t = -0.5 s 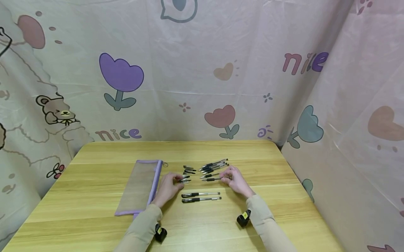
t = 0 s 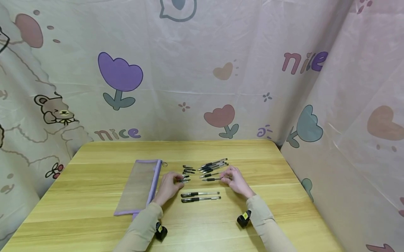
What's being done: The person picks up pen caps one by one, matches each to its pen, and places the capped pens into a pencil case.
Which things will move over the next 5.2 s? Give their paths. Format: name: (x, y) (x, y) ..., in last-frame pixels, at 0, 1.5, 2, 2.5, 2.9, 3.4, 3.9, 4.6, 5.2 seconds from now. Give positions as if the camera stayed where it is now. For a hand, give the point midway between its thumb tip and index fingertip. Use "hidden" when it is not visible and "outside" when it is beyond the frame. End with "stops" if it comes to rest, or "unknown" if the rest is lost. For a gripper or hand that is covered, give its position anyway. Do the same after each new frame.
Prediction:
clear pen with black grip: (215, 179) (216, 179) (216, 179) (214, 178) (212, 177) (210, 178) (209, 178) (207, 179) (205, 181)
clear and black pen cap: (184, 181) (184, 180) (185, 181) (187, 181) (190, 182) stops
left hand: (179, 184) (179, 184) (179, 184) (180, 183) (183, 184) stops
right hand: (217, 181) (218, 181) (218, 181) (217, 179) (214, 179) (212, 180) (210, 180) (208, 181) (206, 183)

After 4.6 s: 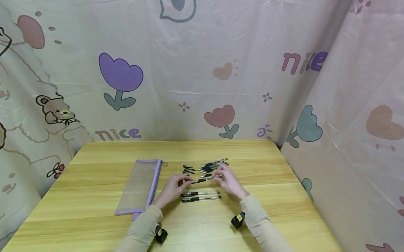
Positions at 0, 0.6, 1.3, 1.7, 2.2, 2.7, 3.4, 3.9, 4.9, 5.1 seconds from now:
clear pen with black grip: (207, 178) (205, 181) (204, 181) (204, 181) (203, 181) (201, 183) (202, 188) stops
clear and black pen cap: (193, 182) (191, 182) (190, 182) (189, 183) (189, 182) (186, 185) (186, 189) stops
left hand: (188, 184) (186, 184) (184, 184) (184, 184) (183, 184) (181, 186) (182, 191) (181, 191) (180, 189) (179, 185)
right hand: (208, 181) (206, 183) (204, 183) (204, 183) (203, 183) (208, 186) (209, 191) (209, 191) (210, 185) (212, 175)

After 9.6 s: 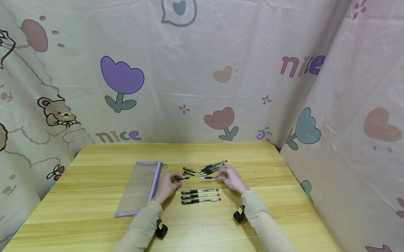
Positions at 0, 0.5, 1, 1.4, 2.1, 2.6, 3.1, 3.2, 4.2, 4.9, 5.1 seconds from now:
clear pen with black grip: (214, 178) (214, 178) (214, 178) (214, 178) (213, 177) (212, 177) (210, 176) (210, 177) (207, 177) stops
clear and black pen cap: (183, 179) (183, 179) (183, 179) (184, 180) (184, 180) (183, 181) (185, 181) (186, 181) (191, 180) stops

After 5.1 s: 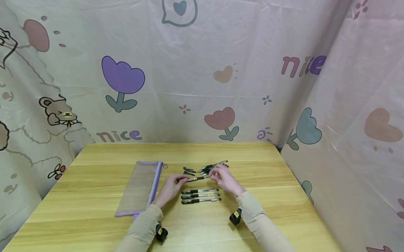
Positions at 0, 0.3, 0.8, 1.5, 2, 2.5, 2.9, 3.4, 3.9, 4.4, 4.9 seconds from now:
clear pen with black grip: (206, 177) (204, 177) (203, 178) (202, 178) (202, 178) (201, 179) (200, 178) (200, 180) (201, 185) stops
clear and black pen cap: (192, 180) (191, 179) (189, 179) (188, 180) (188, 180) (188, 180) (185, 180) (184, 182) (185, 186) stops
left hand: (184, 180) (184, 180) (184, 180) (183, 181) (183, 181) (183, 181) (180, 181) (179, 184) (180, 188) stops
right hand: (206, 180) (204, 180) (202, 181) (201, 181) (201, 181) (201, 182) (203, 180) (209, 182) (210, 188) stops

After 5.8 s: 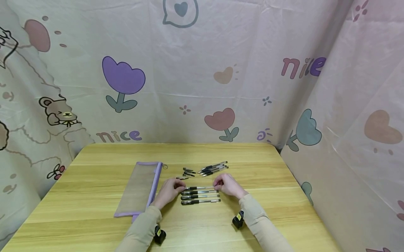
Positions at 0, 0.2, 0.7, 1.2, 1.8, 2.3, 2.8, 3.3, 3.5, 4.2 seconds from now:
left hand: (180, 189) (180, 188) (176, 180) stops
right hand: (210, 190) (210, 189) (213, 173) (213, 173) stops

